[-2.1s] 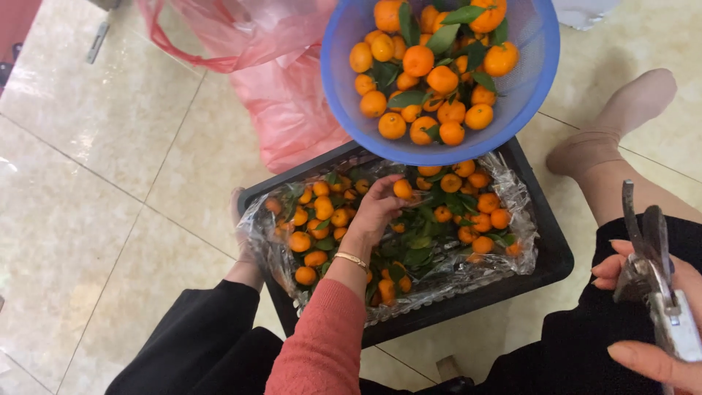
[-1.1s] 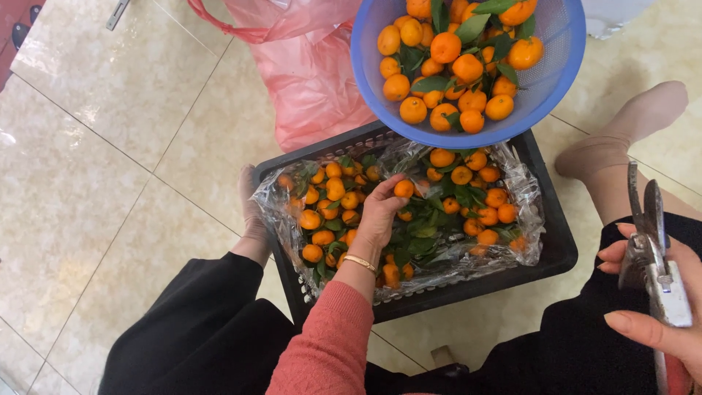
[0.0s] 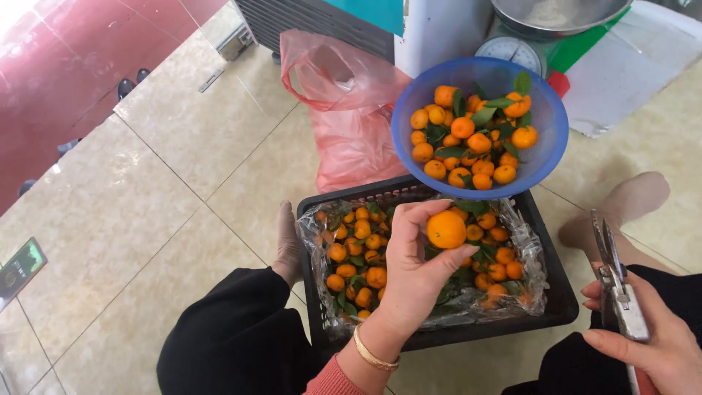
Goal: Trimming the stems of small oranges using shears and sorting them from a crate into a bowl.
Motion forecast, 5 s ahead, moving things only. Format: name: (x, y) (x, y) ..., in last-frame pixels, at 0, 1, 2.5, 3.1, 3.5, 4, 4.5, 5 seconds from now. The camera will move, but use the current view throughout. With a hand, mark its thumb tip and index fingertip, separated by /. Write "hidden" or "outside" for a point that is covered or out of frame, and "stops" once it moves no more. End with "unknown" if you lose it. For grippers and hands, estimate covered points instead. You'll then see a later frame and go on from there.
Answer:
metal pruning shears with red handles: (620, 296) (614, 309) (598, 305) (599, 305) (611, 304) (576, 328) (535, 315) (536, 315)
small round orange: (446, 229) (417, 214) hidden hidden hidden hidden hidden hidden
left hand: (470, 252)/(448, 204) (415, 221)/(428, 191) (396, 243)/(395, 242) (453, 264)/(450, 241) (459, 247)/(480, 253) (462, 241)/(483, 244) (471, 243)/(489, 241) (471, 251)/(484, 244)
right hand: (590, 341)/(601, 273) (587, 352)/(600, 291) (566, 346)/(578, 273) (568, 343)/(577, 276) (578, 338)/(582, 278) (554, 369)/(553, 300) (532, 357)/(540, 295) (529, 355)/(542, 302)

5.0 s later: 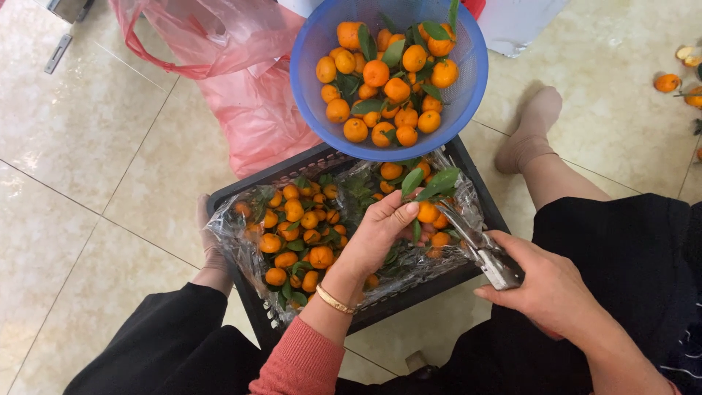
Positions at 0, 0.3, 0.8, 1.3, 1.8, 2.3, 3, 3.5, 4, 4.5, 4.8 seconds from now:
small orange with a leafy stem: (427, 212) (433, 218) (431, 212) (426, 210) (418, 208) (414, 206) (414, 208) (400, 211) (410, 200) (397, 106) (385, 36)
left hand: (414, 206)/(427, 194) (420, 212)/(432, 204) (439, 236)/(435, 202) (434, 226)/(426, 200) (423, 221)/(420, 201) (421, 219)/(415, 190) (419, 221)/(412, 196) (388, 208)/(411, 199) (380, 196)/(421, 203) (400, 129)/(376, 86) (345, 192)/(353, 193)
right hand: (484, 296)/(490, 239) (483, 297)/(485, 240) (482, 291)/(487, 236) (480, 292)/(487, 240) (480, 292)/(488, 240) (479, 293)/(486, 239) (475, 293)/(483, 245) (479, 281)/(493, 237) (480, 283)/(496, 232) (483, 297)/(494, 243) (487, 293)/(498, 235)

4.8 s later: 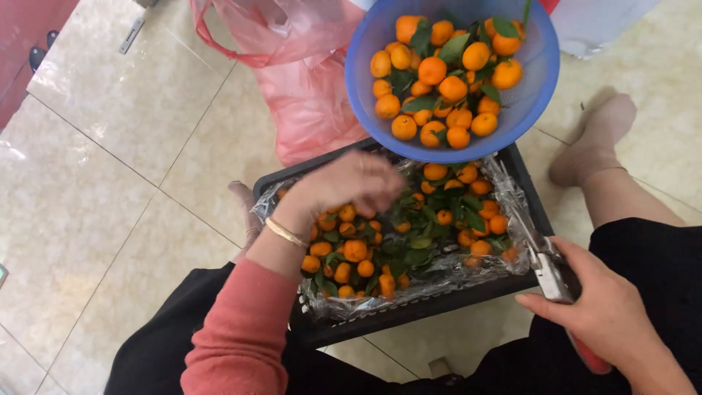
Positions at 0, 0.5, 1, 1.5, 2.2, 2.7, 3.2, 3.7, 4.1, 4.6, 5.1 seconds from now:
metal pruning shears with red handles: (546, 267) (534, 269) (537, 260) (551, 262) (553, 263) (539, 269) (543, 262) (568, 267) (689, 253) (650, 259) (655, 241)
small yellowish orange with a leaf: hidden hidden (393, 188) (420, 209) (467, 186) stops
small bumpy orange: hidden hidden hidden hidden hidden hidden (373, 199) (386, 194) (432, 195) hidden hidden
left hand: (389, 183)/(397, 185) (376, 177)/(375, 174) (382, 192)/(389, 173) (411, 218)/(417, 190) (440, 204)/(434, 191) (333, 188)/(336, 183) (374, 218)/(371, 186) (371, 204)/(388, 184) (423, 188)/(430, 196) (389, 204)/(387, 203) (359, 201)/(352, 188)
right hand: (528, 306)/(548, 247) (517, 306)/(532, 244) (519, 300)/(537, 235) (528, 302)/(552, 239) (530, 301)/(556, 236) (520, 305)/(539, 237) (522, 301)/(542, 234) (540, 307)/(560, 239) (640, 305)/(635, 223) (638, 322)/(631, 228) (623, 298)/(615, 217)

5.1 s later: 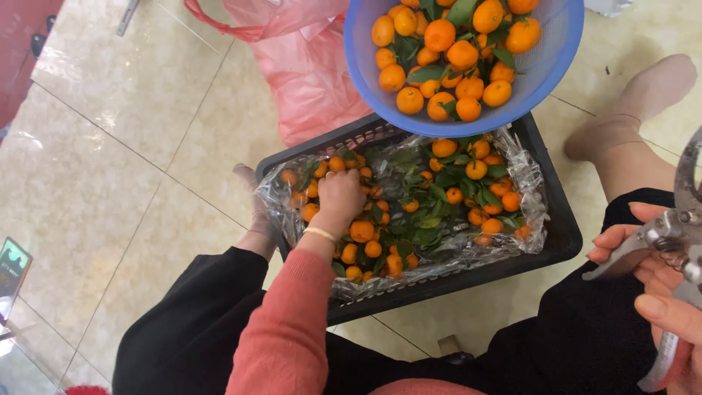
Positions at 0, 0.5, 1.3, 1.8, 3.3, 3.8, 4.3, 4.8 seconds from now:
metal pruning shears with red handles: (682, 241) (641, 243) (642, 269) (678, 287) (647, 260) (629, 245) (644, 259) (651, 273)
small glossy orange: hidden (372, 197) (378, 208) (399, 196) hidden hidden hidden hidden
plump deep-colored orange: (361, 230) hidden hidden hidden hidden hidden (359, 204) (377, 223)
left hand: (360, 195)/(352, 181) (355, 215)/(364, 175) (357, 215)/(373, 177) (384, 201)/(399, 173) (367, 250)/(373, 238) (356, 231)/(357, 216) (342, 209)/(353, 182) (360, 225)/(375, 181)
right hand: (643, 306)/(635, 213) (598, 302)/(597, 212) (600, 324)/(600, 236) (622, 344)/(624, 244) (598, 317)/(602, 218) (584, 298)/(591, 211) (594, 316)/(604, 222) (598, 327)/(616, 232)

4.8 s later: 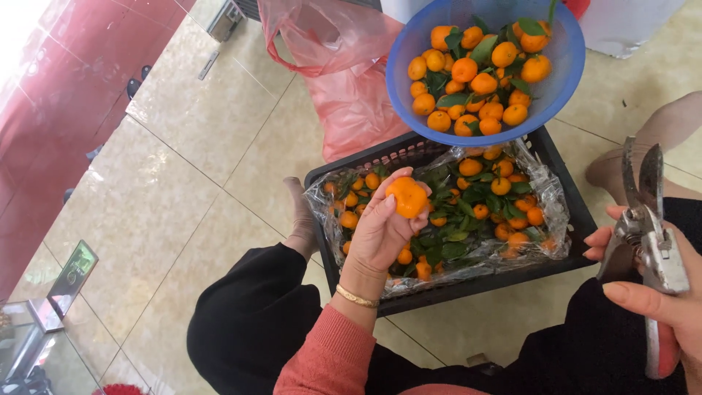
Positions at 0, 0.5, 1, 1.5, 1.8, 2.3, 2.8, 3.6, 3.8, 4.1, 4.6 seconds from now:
metal pruning shears with red handles: (652, 241) (656, 260) (658, 253) (667, 269) (668, 269) (659, 273) (631, 254) (541, 268) (547, 269) (554, 273) (592, 256)
plump deep-colored orange: (407, 197) (421, 205) (432, 208) (511, 207) stops
small orange with long leaves: hidden hidden hidden hidden hidden hidden (436, 189) (484, 204) (487, 209) (484, 206) (471, 210)
left hand: (393, 200)/(406, 169) (406, 207)/(416, 175) (427, 199)/(431, 191) (501, 182)/(503, 185) (454, 179)/(461, 176) (418, 207)/(420, 198) (430, 198)/(433, 178) (468, 218)/(472, 196) (478, 224)/(475, 190) (482, 228)/(475, 191) (452, 201)/(464, 205)
right hand: (608, 293)/(619, 211) (609, 310)/(619, 225) (612, 308)/(616, 221) (613, 317)/(622, 224) (612, 316)/(623, 224) (605, 321)/(614, 228) (592, 305)/(596, 223) (532, 317)/(549, 243) (532, 317)/(546, 248) (534, 318)/(547, 259) (562, 306)/(565, 248)

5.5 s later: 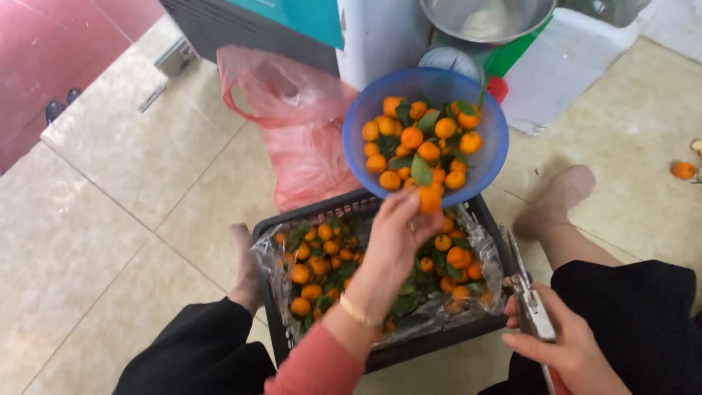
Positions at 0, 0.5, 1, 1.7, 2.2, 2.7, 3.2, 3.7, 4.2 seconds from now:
metal pruning shears with red handles: (530, 301) (537, 293) (523, 298) (523, 298) (520, 290) (523, 289) (528, 291) (537, 296) (530, 298)
small orange with long leaves: (428, 199) hidden hidden hidden (443, 124) (443, 124) hidden hidden hidden
small orange with short leaves: hidden hidden hidden hidden (393, 246) (402, 240) (412, 244) (421, 289) (421, 289)
left hand: (411, 201)/(417, 191) (393, 233)/(391, 238) (361, 246)/(359, 249) (350, 272)/(352, 262) (383, 256)/(386, 235) (386, 235)/(400, 227) (407, 257)/(408, 227) (417, 281)/(414, 266) (377, 253)/(380, 246)
right hand: (511, 345)/(508, 297) (513, 336)/(512, 274) (497, 336)/(502, 273) (500, 337)/(501, 272) (502, 330)/(500, 272) (503, 329)/(502, 273) (507, 331)/(506, 272) (513, 338)/(511, 271) (503, 338)/(505, 271)

